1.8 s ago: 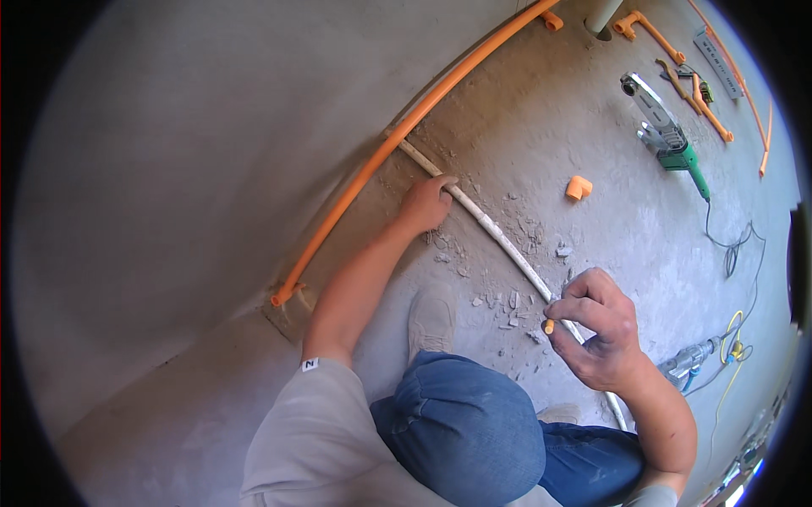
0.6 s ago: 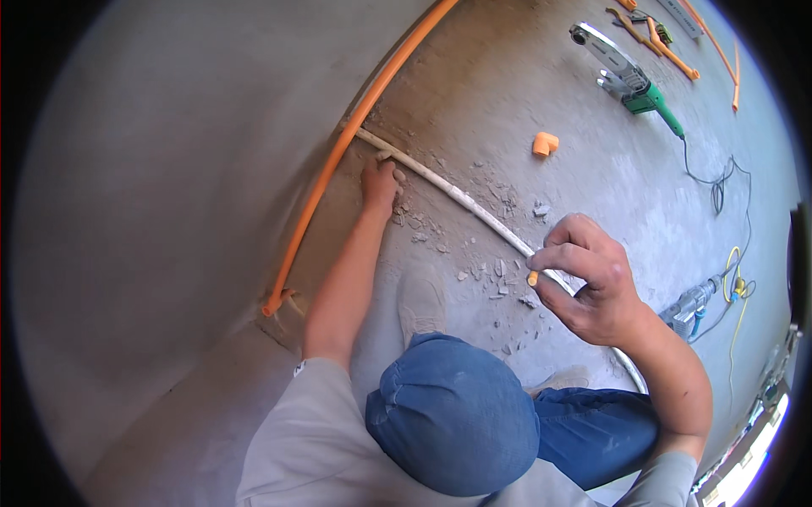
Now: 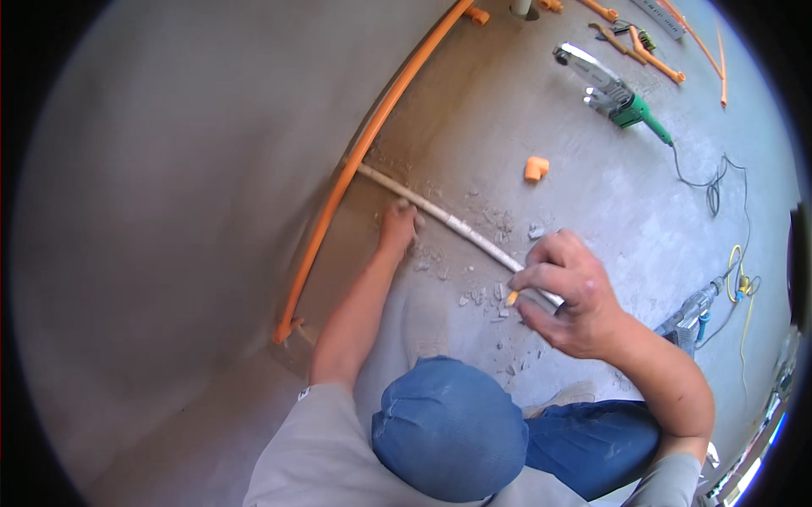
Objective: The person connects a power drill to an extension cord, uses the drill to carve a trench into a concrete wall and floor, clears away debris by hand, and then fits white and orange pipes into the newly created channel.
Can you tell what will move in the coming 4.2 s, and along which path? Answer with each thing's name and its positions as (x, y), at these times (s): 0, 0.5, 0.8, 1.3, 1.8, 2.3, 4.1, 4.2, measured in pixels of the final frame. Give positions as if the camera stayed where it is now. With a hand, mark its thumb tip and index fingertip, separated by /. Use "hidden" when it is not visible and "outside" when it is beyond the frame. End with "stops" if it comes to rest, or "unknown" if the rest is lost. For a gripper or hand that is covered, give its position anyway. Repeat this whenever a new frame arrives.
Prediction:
long bent white pipe: (548, 298) (548, 298) (548, 298) (548, 298) (548, 298) (548, 298) (585, 319) (585, 318)
cigarette: (515, 297) (440, 430) (408, 450) (356, 502) stops
left hand: (420, 207)/(419, 204) (454, 334)/(463, 323) (452, 340)/(464, 328) (450, 310)/(459, 291) (422, 240)/(408, 214) (434, 250)/(438, 228) (455, 241)/(449, 227) (455, 241)/(449, 227)
right hand: (530, 297)/(525, 285) (524, 457)/(511, 452) (548, 494)/(545, 491) (563, 273)/(554, 261) (567, 280)/(561, 270) (574, 279)/(569, 270) (572, 325)/(582, 334) (572, 324)/(582, 334)

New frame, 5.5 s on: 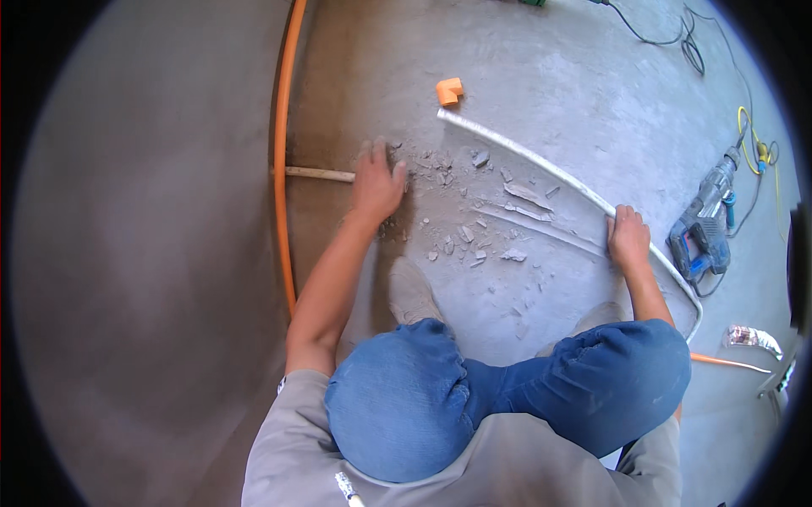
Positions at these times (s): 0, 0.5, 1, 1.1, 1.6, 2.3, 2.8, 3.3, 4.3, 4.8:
long orange pipe: (279, 152) (279, 152) (279, 152) (279, 152) (279, 152) (279, 152) (279, 152) (279, 152) (279, 152) (284, 169)
green pipe welding tool: (530, 3) (530, 3) (530, 3) (530, 3) (530, 3) (530, 3) (530, 3) outside (676, 52) (663, 40)
left hand: (405, 164)/(384, 141) (427, 223)/(422, 193) (421, 232)/(415, 204) (409, 216)/(404, 190) (430, 210)/(424, 209) (296, 207)/(276, 194) (304, 196)/(283, 186) (395, 263)/(381, 242) (337, 232)/(309, 214) (299, 216)/(278, 208)
right hand: (609, 216)/(619, 214) (613, 219)/(623, 216) (608, 221)/(618, 218) (606, 220)/(615, 217) (601, 220)/(611, 216) (605, 215)/(608, 198) (617, 127)/(618, 113) (585, 13)/outside (677, 85)/(683, 90) (517, 144)/(515, 130)

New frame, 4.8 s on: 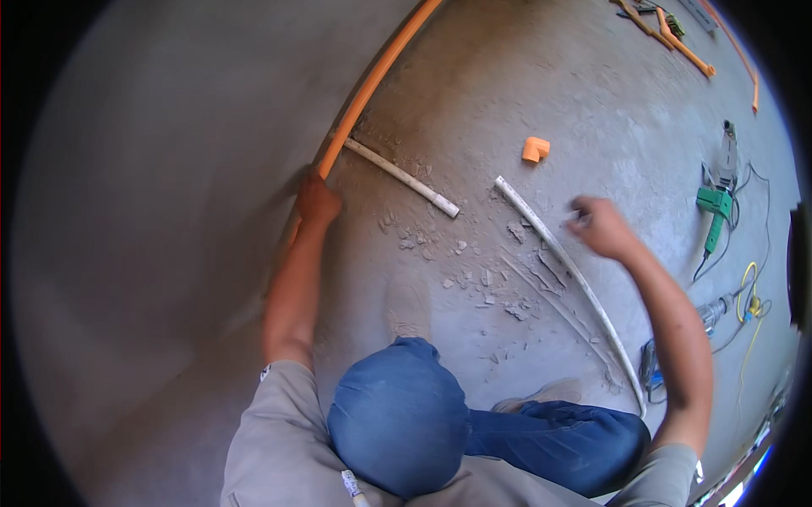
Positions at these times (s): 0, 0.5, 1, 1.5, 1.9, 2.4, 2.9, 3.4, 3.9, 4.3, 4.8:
long orange pipe: (343, 133) (447, 190) (478, 214) (480, 218) (483, 216) (481, 202) (478, 187) (441, 181) (414, 168) (406, 163) (405, 164)
short white pipe: (402, 176) (402, 176) (401, 167) (401, 171) (401, 169) (396, 172) (400, 173) (391, 167) stops
left hand: (333, 184)/(315, 166) (386, 231)/(378, 223) (443, 211)/(445, 199) (457, 209)/(460, 203) (456, 223)/(456, 206) (457, 216)/(456, 206) (458, 211)/(460, 206) (463, 219)/(459, 214) (465, 221)/(467, 217) (465, 224)/(471, 218) (468, 230)/(470, 216)
right hand: (569, 222)/(572, 208) (461, 221)/(463, 222) (467, 207)/(470, 213) (466, 212)/(470, 217) (476, 211)/(486, 214) (471, 201)/(480, 206) (467, 185)/(469, 189) (460, 158)/(456, 173) (436, 134)/(438, 146) (425, 121)/(433, 140) (420, 140)/(431, 157)

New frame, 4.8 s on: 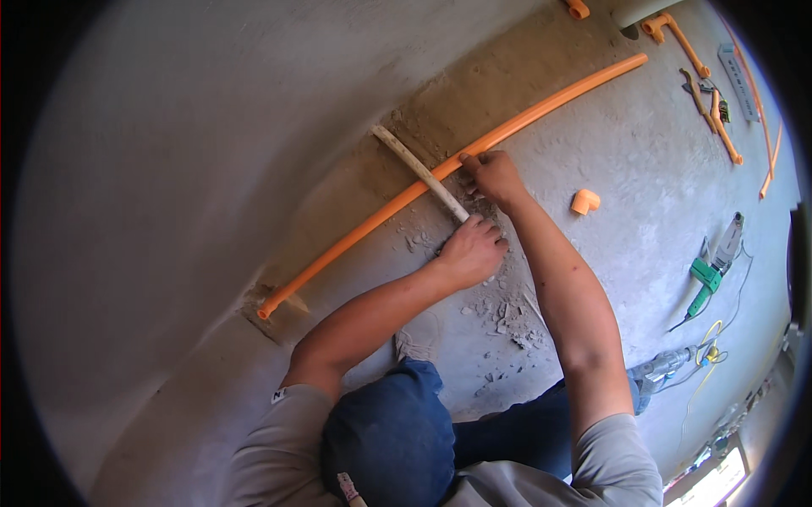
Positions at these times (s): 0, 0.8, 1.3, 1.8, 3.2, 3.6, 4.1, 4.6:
long orange pipe: (438, 174) (436, 177) (420, 159) (434, 144) (413, 159) (400, 169) (419, 155) (419, 155)
short white pipe: (425, 175) (423, 170) (425, 171) (423, 174) (425, 168) (426, 170) (442, 191) (442, 191)
left hand: (492, 259)/(497, 245) (423, 194)/(409, 183) (413, 173)/(399, 163) (404, 171)/(388, 162) (406, 175)/(392, 163) (368, 215)/(356, 203) (439, 304)/(435, 293) (441, 303)/(435, 296)
right hand: (461, 152)/(466, 171) (450, 210)/(464, 211) (454, 211)/(467, 213) (448, 212)/(460, 212) (455, 209)/(470, 209) (460, 214)/(472, 212) (520, 219)/(517, 197) (601, 386)/(602, 369)

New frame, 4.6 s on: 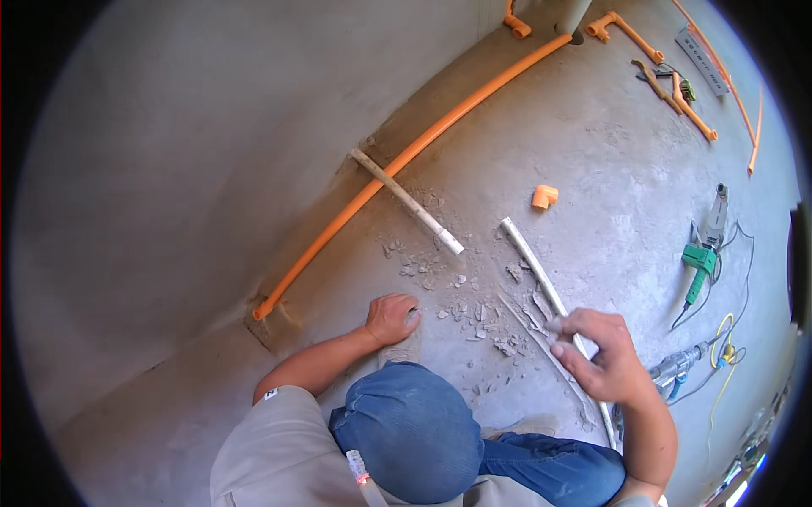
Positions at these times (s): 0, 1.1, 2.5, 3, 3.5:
cigarette: (365, 482) (487, 292) (511, 292) stops
right hand: (559, 350)/(553, 327) (516, 376)/(501, 347) (526, 327)/(516, 323) stops

